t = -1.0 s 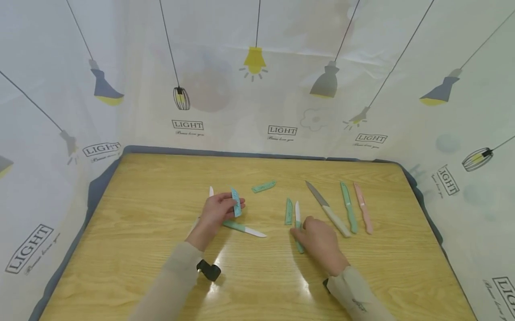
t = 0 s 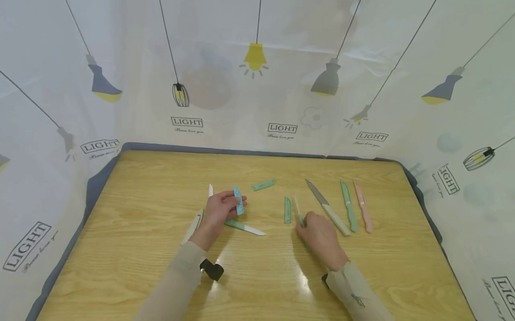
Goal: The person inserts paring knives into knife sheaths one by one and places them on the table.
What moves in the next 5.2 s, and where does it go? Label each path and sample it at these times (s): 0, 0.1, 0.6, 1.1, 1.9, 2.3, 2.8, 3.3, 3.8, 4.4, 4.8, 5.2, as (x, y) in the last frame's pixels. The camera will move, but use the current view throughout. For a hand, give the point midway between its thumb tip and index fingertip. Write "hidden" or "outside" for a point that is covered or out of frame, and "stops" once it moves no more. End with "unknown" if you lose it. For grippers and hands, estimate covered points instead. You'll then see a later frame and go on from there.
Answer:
blue knife sheath: (239, 201) (234, 199) (198, 192) (189, 194) (177, 197) (177, 197) (180, 196) (192, 195) (211, 197) (231, 200) (241, 200) (246, 200)
blue-handled paring knife: (211, 208) (211, 208) (211, 208) (211, 208) (209, 208) (210, 207) (214, 201) (229, 205) (243, 216) (258, 227) (265, 235) (266, 239)
left hand: (241, 193) (237, 192) (203, 185) (193, 187) (182, 190) (182, 189) (185, 188) (197, 187) (216, 190) (234, 193) (244, 193) (249, 193)
right hand: (302, 225) (302, 223) (299, 222) (256, 209) (215, 209) (215, 210) (218, 207) (233, 204) (244, 215) (258, 225) (264, 229) (265, 232)

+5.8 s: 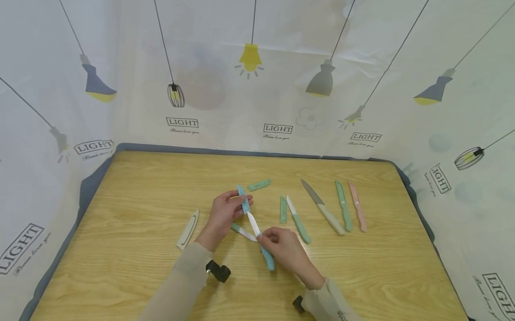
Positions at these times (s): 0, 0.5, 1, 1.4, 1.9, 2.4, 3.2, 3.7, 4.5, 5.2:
blue knife sheath: (244, 200) (245, 200) (247, 200) (250, 200) (251, 201) (252, 202) (254, 204) (254, 205) (255, 204) (308, 193)
blue-handled paring knife: (260, 240) (259, 238) (258, 238) (259, 234) (257, 233) (258, 229) (258, 226) (257, 226) (260, 224) (311, 213)
left hand: (247, 193) (248, 193) (249, 194) (252, 195) (253, 195) (254, 197) (257, 199) (256, 199) (257, 196) (239, 192)
right hand: (259, 234) (259, 233) (257, 232) (256, 229) (255, 227) (256, 224) (257, 220) (256, 219) (259, 222) (308, 210)

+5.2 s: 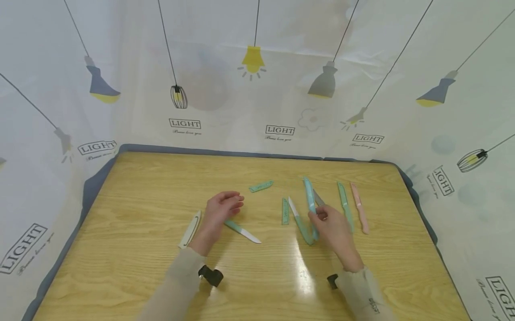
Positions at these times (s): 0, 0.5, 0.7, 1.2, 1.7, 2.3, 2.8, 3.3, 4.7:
blue knife sheath: (310, 194) (344, 193) (354, 193) (369, 195) stops
blue-handled paring knife: (313, 214) (348, 211) (360, 210) (374, 212) stops
left hand: (241, 193) (224, 192) (218, 193) (206, 193) (202, 191) (209, 190) (221, 186) (239, 179) (269, 180)
right hand: (310, 211) (345, 205) (354, 206) (369, 209) (370, 212) (370, 212) (368, 207) (355, 208) (320, 213)

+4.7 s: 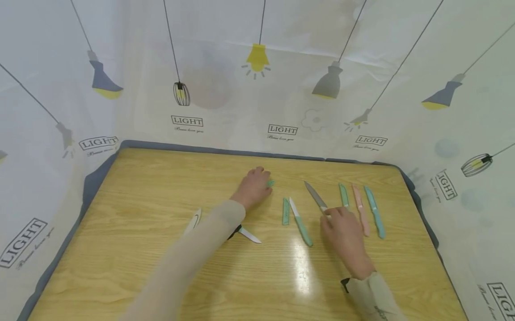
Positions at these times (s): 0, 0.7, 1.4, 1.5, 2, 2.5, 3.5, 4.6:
green-handled paring knife: (300, 223) (300, 223) (300, 223) (300, 223) (300, 222) (304, 223) (284, 228) (267, 240)
green knife sheath: (263, 186) (263, 186) (252, 182) (249, 184) (241, 196) (243, 197) (249, 200) (251, 200)
left hand: (270, 180) (265, 185) (257, 180) (254, 180) (248, 192) (247, 189) (253, 192) (254, 192)
right hand: (321, 214) (317, 216) (305, 218) (304, 219) (299, 220) (303, 224) (280, 223) (264, 234)

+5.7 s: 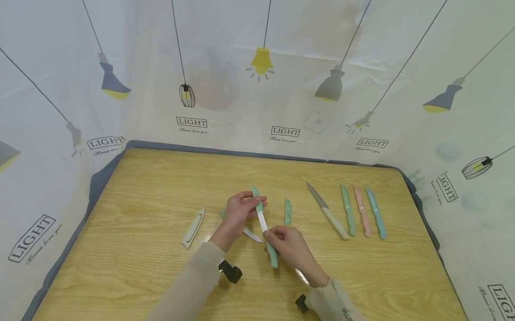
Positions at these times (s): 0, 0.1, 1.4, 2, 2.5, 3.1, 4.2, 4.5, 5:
green-handled paring knife: (267, 236) (267, 236) (266, 229) (266, 225) (266, 223) (268, 223) (319, 211) (338, 208) (341, 207)
green knife sheath: (257, 200) (257, 200) (261, 201) (261, 203) (262, 203) (263, 203) (314, 192) (333, 189) (335, 189)
right hand: (265, 231) (264, 231) (264, 223) (263, 221) (264, 217) (265, 217) (315, 207) (334, 203) (337, 203)

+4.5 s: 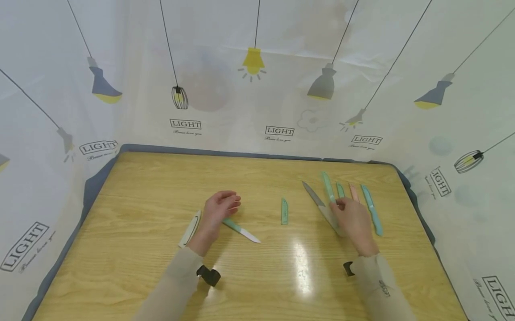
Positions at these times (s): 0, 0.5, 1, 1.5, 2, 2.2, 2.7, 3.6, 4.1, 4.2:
left hand: (237, 193) (231, 194) (231, 195) (230, 196) (222, 191) (213, 188) (200, 191) (200, 213) (197, 218) (197, 218)

